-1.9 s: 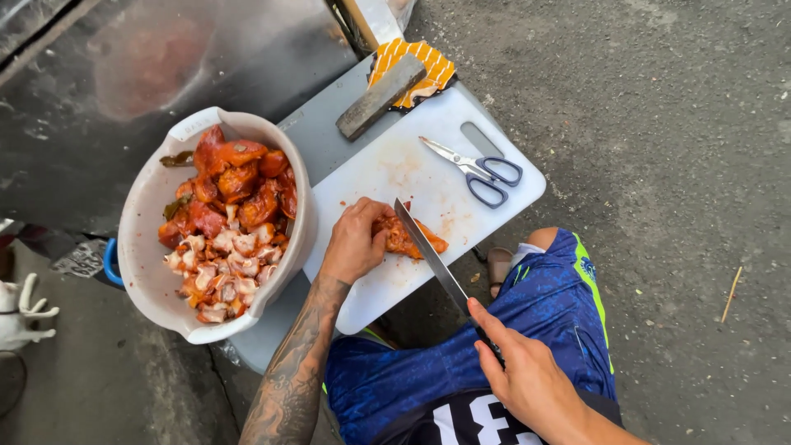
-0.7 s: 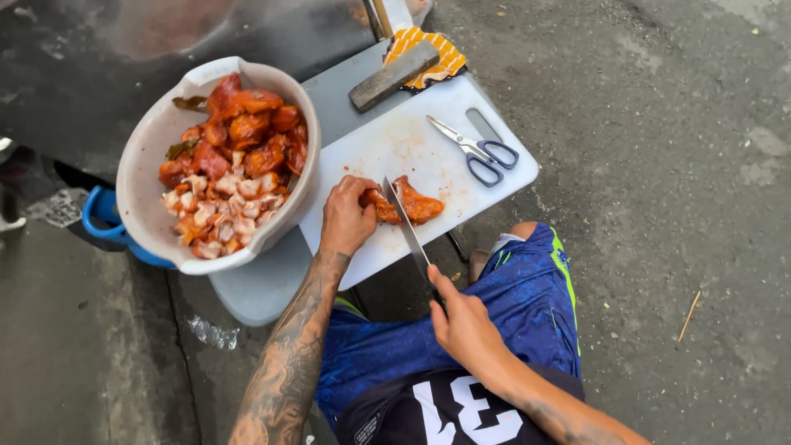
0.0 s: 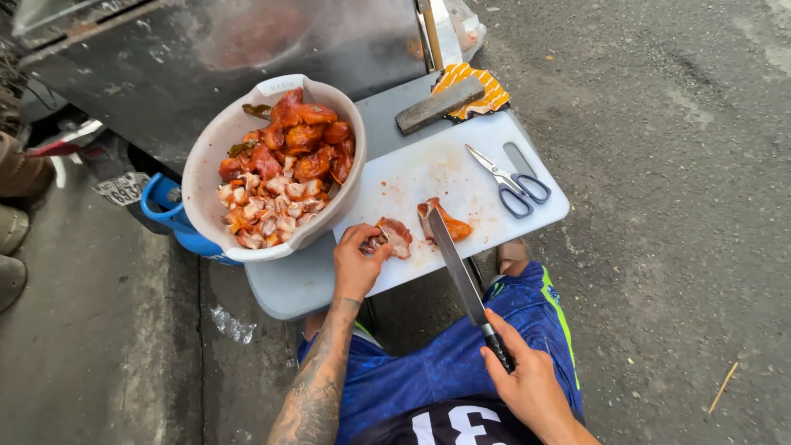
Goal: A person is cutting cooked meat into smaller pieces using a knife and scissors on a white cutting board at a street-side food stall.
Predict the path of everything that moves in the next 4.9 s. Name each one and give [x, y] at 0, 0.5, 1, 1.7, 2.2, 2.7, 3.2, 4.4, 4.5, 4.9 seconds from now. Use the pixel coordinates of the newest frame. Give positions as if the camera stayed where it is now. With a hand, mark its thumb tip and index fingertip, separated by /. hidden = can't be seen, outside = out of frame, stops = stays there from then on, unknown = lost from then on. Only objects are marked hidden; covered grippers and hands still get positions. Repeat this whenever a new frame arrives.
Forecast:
large kitchen knife with black handle: [465, 284] [502, 253] [496, 263] [520, 257] [511, 241] [488, 244] [473, 266] [499, 289] [482, 269] [428, 220]
orange glazed piece of meat: [447, 222] [447, 222] [447, 222] [456, 201] [461, 191] [449, 201] [453, 201] [439, 225] [433, 232] [436, 224]
reddish-brown bony chunk of meat: [393, 237] [399, 214] [404, 200] [394, 186] stops
left hand: [387, 247]/[380, 234] [387, 219]/[386, 205] [389, 196]/[391, 192] [439, 204]/[458, 195] [449, 200]/[451, 184] [443, 208]/[445, 195] [448, 214]/[450, 195] [433, 232]/[439, 218] [435, 242]/[427, 223] [424, 237]/[424, 229]
right hand: [485, 354]/[487, 312] [503, 312]/[519, 275] [502, 324]/[516, 289] [521, 323]/[539, 288] [522, 306]/[532, 268] [500, 314]/[505, 273] [485, 348]/[489, 303] [519, 360]/[522, 315] [495, 336]/[504, 293] [452, 277]/[448, 246]

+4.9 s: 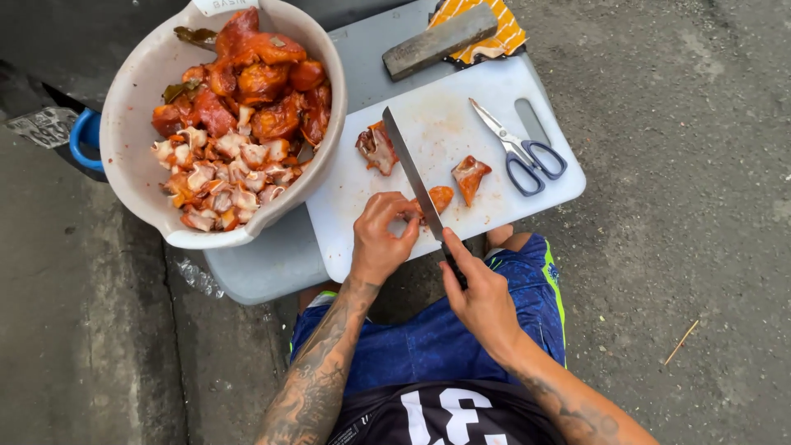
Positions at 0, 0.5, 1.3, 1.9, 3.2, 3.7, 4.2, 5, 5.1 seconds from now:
large kitchen knife with black handle: [423, 198] [452, 256] [458, 278] [443, 205] [480, 305] [446, 192] [457, 235] [486, 299] [502, 315]
bunch of small pale meat slices: hidden hidden [409, 204] [371, 188] [393, 187] [375, 186] stops
left hand: [416, 216]/[417, 209] [413, 212]/[414, 207] [404, 209]/[408, 187] [425, 214]/[422, 208] [390, 202]/[397, 187] [430, 210]/[437, 202] [430, 211]/[436, 205] [408, 203]/[414, 194] [394, 205]/[400, 188]
right hand: [448, 267]/[446, 232] [479, 323]/[475, 285] [484, 340]/[484, 301] [464, 280]/[467, 244] [509, 375]/[506, 327] [471, 262]/[472, 227] [480, 302]/[481, 265] [519, 382]/[518, 332] [537, 391]/[532, 341]

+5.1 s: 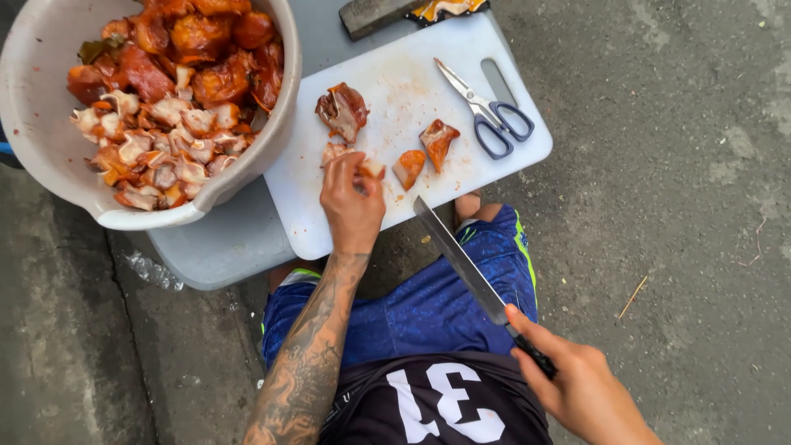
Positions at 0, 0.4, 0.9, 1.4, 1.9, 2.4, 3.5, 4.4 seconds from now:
large kitchen knife with black handle: [478, 284] [436, 160] [451, 213] [447, 219] [488, 277] [441, 135] [465, 255] [477, 241]
left hand: [362, 177]/[368, 159] [416, 176]/[419, 169] [410, 175]/[415, 169] [406, 179]/[414, 167] [386, 169]/[395, 153] [425, 178]/[424, 171] [405, 175]/[416, 153] [377, 176]/[381, 167]
right hand: [515, 355]/[509, 307] [463, 236]/[466, 201] [476, 279]/[475, 240] [478, 283]/[473, 243] [527, 343]/[519, 297] [459, 207]/[465, 171] [492, 321]/[489, 279] [497, 315]/[504, 272]

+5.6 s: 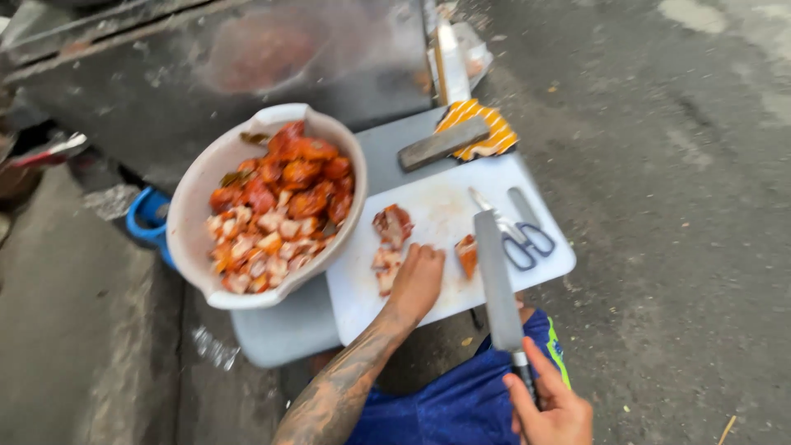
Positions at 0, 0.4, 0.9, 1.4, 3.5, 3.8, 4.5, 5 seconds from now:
large kitchen knife with black handle: [503, 311] [512, 303] [494, 299] [496, 296] [534, 316] [567, 309] [467, 251] [456, 238]
triangular glazed piece of meat: [467, 255] [467, 255] [467, 255] [467, 255] [467, 255] [467, 255] [452, 260] [457, 261]
left hand: [425, 268]/[439, 263] [316, 238]/[331, 219] [371, 277]/[375, 264] [417, 259]/[407, 257] [345, 327]/[347, 323] [478, 280]/[460, 255] [447, 265]/[449, 260] [445, 257]/[446, 256]
right hand: [510, 375]/[530, 335] [513, 370]/[534, 332] [500, 366]/[518, 326] [507, 359]/[520, 320] outside/[582, 356] [566, 364]/[592, 325] [469, 311]/[488, 281] [455, 298]/[466, 263]

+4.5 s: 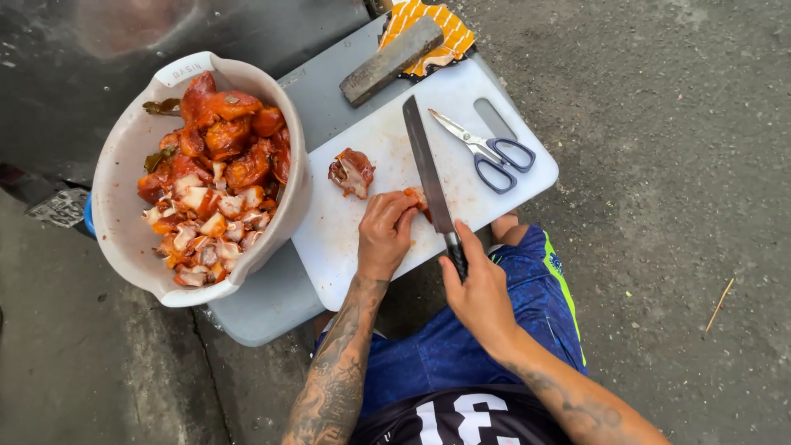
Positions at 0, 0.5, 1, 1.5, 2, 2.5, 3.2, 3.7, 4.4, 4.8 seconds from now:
large kitchen knife with black handle: [431, 189] [417, 176] [436, 234] [442, 235] [489, 296] [457, 191] [450, 224] [460, 238] [441, 223] [480, 297]
triangular glazed piece of meat: [419, 201] [425, 201] [428, 203] [428, 198] [431, 198] [437, 202] stops
left hand: [415, 207]/[416, 201] [411, 199]/[412, 198] [410, 198]/[410, 195] [399, 198]/[412, 192] [395, 199]/[398, 190] [429, 210]/[428, 203] [430, 204]/[427, 200] [425, 200]/[427, 200] [424, 203]/[423, 205] [397, 178]/[402, 176]
right hand: [445, 254]/[460, 217] [429, 241]/[434, 202] [461, 301]/[454, 259] [475, 296]/[469, 255] [535, 365]/[520, 315] [473, 262]/[479, 225] [472, 290]/[471, 252] [485, 304]/[478, 261] [465, 286]/[462, 248] [514, 368]/[510, 323]

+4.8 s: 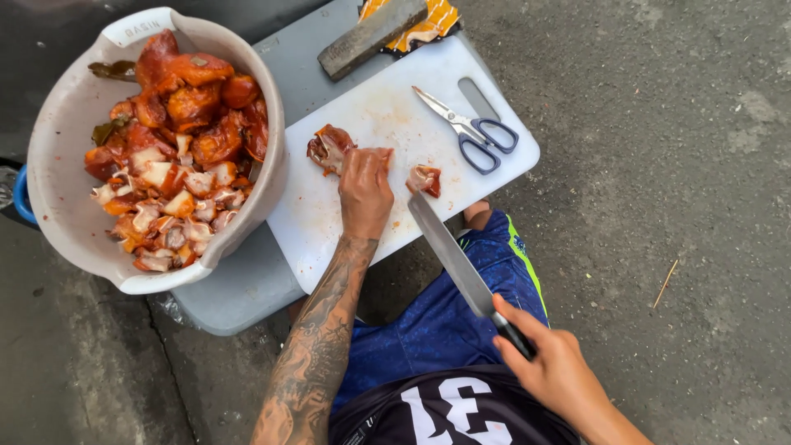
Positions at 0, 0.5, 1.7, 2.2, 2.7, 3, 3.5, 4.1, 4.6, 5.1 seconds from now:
large kitchen knife with black handle: [466, 277] [444, 160] [445, 199] [439, 209] [488, 292] [490, 225] [450, 157] [470, 253] [440, 189] [426, 173]
triangular glazed piece of meat: [424, 180] [424, 184] [425, 189] [427, 181] [427, 181] [427, 181] [434, 197] [433, 204] [433, 194] [419, 203]
left hand: [382, 156]/[387, 154] [423, 184]/[421, 179] [421, 181]/[421, 179] [413, 180]/[416, 175] [405, 189]/[401, 190] [397, 170]/[395, 164] [436, 198]/[434, 189] [432, 201]/[434, 195] [429, 203]/[434, 194] [416, 215]/[423, 201]
right hand: [500, 344]/[495, 301] [457, 233]/[467, 196] [464, 266]/[465, 230] [464, 277]/[465, 236] [528, 366]/[520, 315] [502, 298]/[512, 253] [455, 221]/[466, 181] [487, 326]/[489, 283] [456, 257]/[457, 219] [452, 239]/[453, 205]

